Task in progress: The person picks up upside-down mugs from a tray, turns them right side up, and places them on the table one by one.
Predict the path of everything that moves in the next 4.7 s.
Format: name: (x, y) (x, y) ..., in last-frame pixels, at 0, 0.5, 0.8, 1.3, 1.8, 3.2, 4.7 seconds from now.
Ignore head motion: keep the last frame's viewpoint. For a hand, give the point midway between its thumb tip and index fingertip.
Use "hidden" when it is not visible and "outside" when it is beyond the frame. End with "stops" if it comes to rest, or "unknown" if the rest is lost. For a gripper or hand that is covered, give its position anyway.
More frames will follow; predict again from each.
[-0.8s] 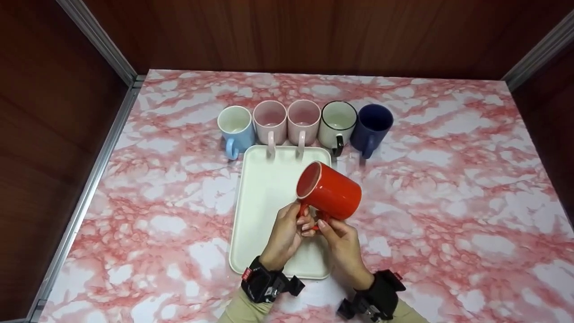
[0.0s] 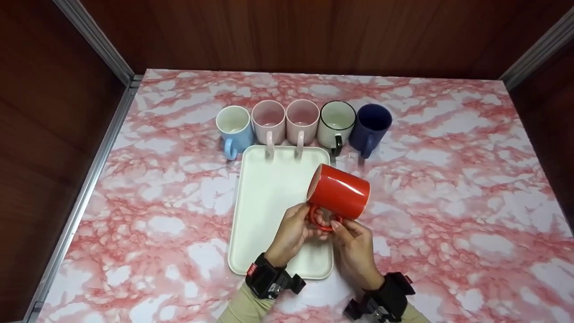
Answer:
red mug with white interior: (339, 193) (343, 193) (346, 192) (361, 184) (385, 180) (402, 153) (405, 135)
left hand: (322, 205) (324, 205) (323, 204) (306, 201) (291, 200) (280, 202) (279, 204)
right hand: (335, 219) (343, 217) (349, 216) (370, 209) (393, 201) (411, 168) (410, 146)

